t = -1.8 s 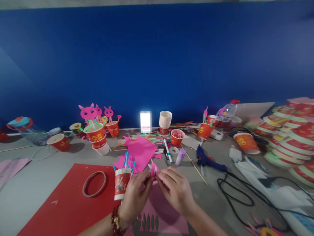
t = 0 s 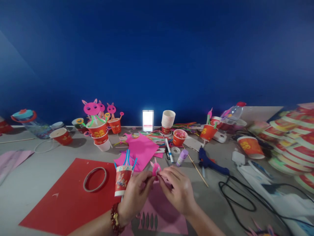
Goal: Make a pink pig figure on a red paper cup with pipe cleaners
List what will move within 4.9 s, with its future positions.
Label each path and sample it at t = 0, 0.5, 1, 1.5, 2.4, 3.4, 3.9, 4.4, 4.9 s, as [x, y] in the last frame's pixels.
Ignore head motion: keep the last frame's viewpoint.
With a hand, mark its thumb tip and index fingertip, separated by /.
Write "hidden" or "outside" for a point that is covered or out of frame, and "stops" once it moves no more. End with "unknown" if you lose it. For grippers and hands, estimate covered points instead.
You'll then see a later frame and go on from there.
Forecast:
pink paper pig face: [156, 170] [157, 171] [158, 172] [152, 174] [156, 172] [164, 165] [176, 157] [161, 151] [158, 154]
red paper cup with blue straws: [123, 180] [123, 180] [123, 180] [123, 180] [123, 180] [124, 179] [149, 192] [149, 194] [149, 196]
left hand: [154, 177]/[156, 180] [153, 178]/[157, 181] [153, 174]/[153, 182] [151, 171]/[152, 178] [155, 175]/[154, 180] [125, 181]/[110, 160] [151, 202]/[147, 169] unknown
right hand: [161, 176]/[159, 177] [162, 176]/[160, 180] [167, 174]/[167, 179] [163, 171]/[162, 172] [163, 174]/[164, 176] [170, 167]/[171, 172] [182, 158]/[182, 165] [167, 151]/[169, 157] [164, 154]/[168, 161]

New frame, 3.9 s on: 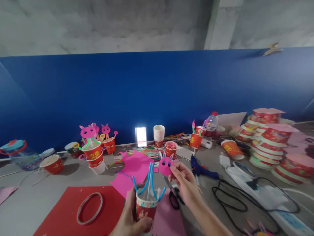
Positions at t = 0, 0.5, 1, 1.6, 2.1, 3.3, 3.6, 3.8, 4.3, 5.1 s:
pink paper pig face: [166, 166] [154, 163] [152, 167] [151, 167] [151, 168] [151, 170] [157, 163] [153, 166] [150, 172] [157, 163]
red paper cup with blue straws: [146, 208] [147, 210] [147, 213] [148, 214] [148, 215] [148, 215] [149, 216] [149, 215] [149, 220] [151, 215]
right hand: [170, 166]/[172, 173] [158, 162]/[161, 168] [156, 165]/[161, 173] [156, 167]/[160, 174] [155, 167]/[160, 175] [154, 168]/[159, 175] [160, 163]/[163, 170] [158, 164]/[161, 171] [154, 169]/[158, 175] [161, 163]/[164, 170]

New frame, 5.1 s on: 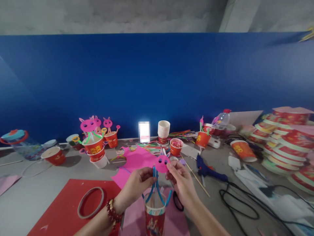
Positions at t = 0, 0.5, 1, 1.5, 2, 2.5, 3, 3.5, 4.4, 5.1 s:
pink paper pig face: [163, 164] [159, 166] [156, 170] [156, 170] [156, 169] [155, 169] [156, 170] [157, 174] [147, 167] [149, 187]
red paper cup with blue straws: [155, 220] [155, 223] [155, 222] [156, 223] [156, 222] [156, 223] [156, 222] [156, 212] [146, 177] [143, 156]
left hand: [159, 179]/[158, 180] [159, 179]/[158, 180] [159, 179]/[161, 176] [159, 180]/[162, 175] [158, 176]/[162, 173] [159, 176]/[162, 174] [159, 177]/[163, 174] [157, 179]/[162, 178] [143, 168]/[147, 166] [143, 177]/[147, 176]
right hand: [167, 164]/[170, 171] [163, 165]/[166, 172] [160, 168]/[164, 175] [160, 168]/[164, 175] [160, 168]/[164, 175] [159, 168]/[165, 176] [158, 174]/[159, 173] [157, 177]/[159, 178] [146, 169]/[148, 167] [148, 182]/[146, 182]

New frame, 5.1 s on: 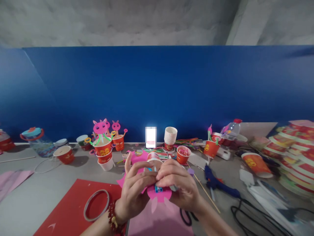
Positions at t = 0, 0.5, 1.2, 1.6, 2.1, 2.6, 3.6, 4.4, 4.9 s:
pink paper pig face: [159, 193] [160, 193] [159, 190] [153, 164] [154, 165] [146, 158] [155, 153] [153, 157] [152, 159]
red paper cup with blue straws: [154, 162] [155, 165] [156, 167] [158, 192] [159, 210] [156, 197] [160, 195] [157, 201] [156, 205]
left hand: [153, 183]/[157, 182] [155, 185]/[159, 183] [154, 184]/[159, 183] [153, 169]/[154, 168] [158, 171]/[158, 164] [150, 162]/[149, 162] [158, 192]/[158, 178] [146, 183]/[151, 175] [148, 172]/[149, 170]
right hand: [159, 189]/[158, 188] [160, 188]/[158, 191] [160, 188]/[158, 188] [155, 168]/[155, 164] [153, 167]/[155, 168] [158, 187]/[157, 172] [161, 195]/[163, 174] [158, 202]/[160, 176] [157, 208]/[159, 175]

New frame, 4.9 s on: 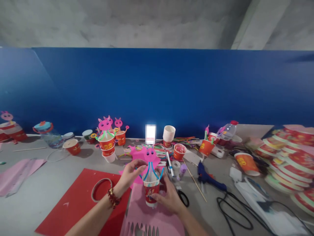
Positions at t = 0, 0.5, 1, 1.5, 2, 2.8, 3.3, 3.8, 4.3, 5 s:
pink paper pig face: [150, 155] [157, 171] [159, 187] [161, 194] [162, 194] [159, 191] [158, 184] [160, 191] [157, 204] [161, 192]
red paper cup with blue straws: [152, 192] [153, 179] [153, 171] [154, 168] [157, 175] [153, 197] [153, 214] [132, 234] outside [145, 235]
left hand: [146, 165]/[147, 164] [154, 171]/[157, 169] [149, 178]/[161, 175] [150, 181]/[165, 179] [153, 181]/[164, 180] [158, 185]/[163, 184] [160, 191]/[161, 190] [157, 199]/[152, 204] [155, 210]/[152, 213] [154, 192]/[153, 195]
right hand: [152, 195]/[156, 169] [168, 178]/[169, 164] [170, 189]/[167, 191] [172, 196]/[166, 191] [172, 196]/[165, 194] [168, 195]/[162, 195] [164, 183]/[164, 183] [159, 188]/[158, 189] [162, 202]/[162, 208] [161, 187]/[157, 182]

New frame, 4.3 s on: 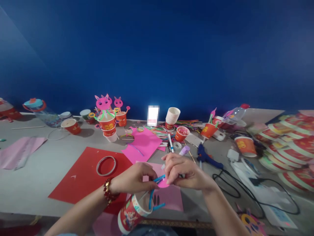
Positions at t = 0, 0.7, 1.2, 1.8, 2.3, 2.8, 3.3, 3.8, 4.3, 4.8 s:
pink paper pig face: [163, 182] [166, 171] [166, 161] [162, 156] [159, 159] [159, 159] [158, 159] [164, 179] [163, 192] [163, 196]
red paper cup with blue straws: [133, 212] [150, 205] [157, 202] [157, 208] [157, 209] [157, 209] [156, 208] [160, 186] [158, 167] [160, 168]
left hand: [160, 186]/[156, 188] [159, 171]/[157, 172] [159, 166]/[159, 166] [164, 171]/[164, 170] [163, 172]/[164, 168] [163, 171]/[164, 168] [161, 165]/[163, 169] [162, 177]/[167, 174] [160, 180]/[169, 179] [161, 183]/[170, 185]
right hand: [168, 181]/[168, 186] [167, 167]/[161, 163] [167, 162]/[169, 161] [164, 155]/[166, 154] [160, 159]/[164, 158] [160, 159]/[164, 158] [159, 161]/[163, 159] [162, 181]/[160, 175] [165, 193]/[159, 188] [168, 198]/[158, 193]

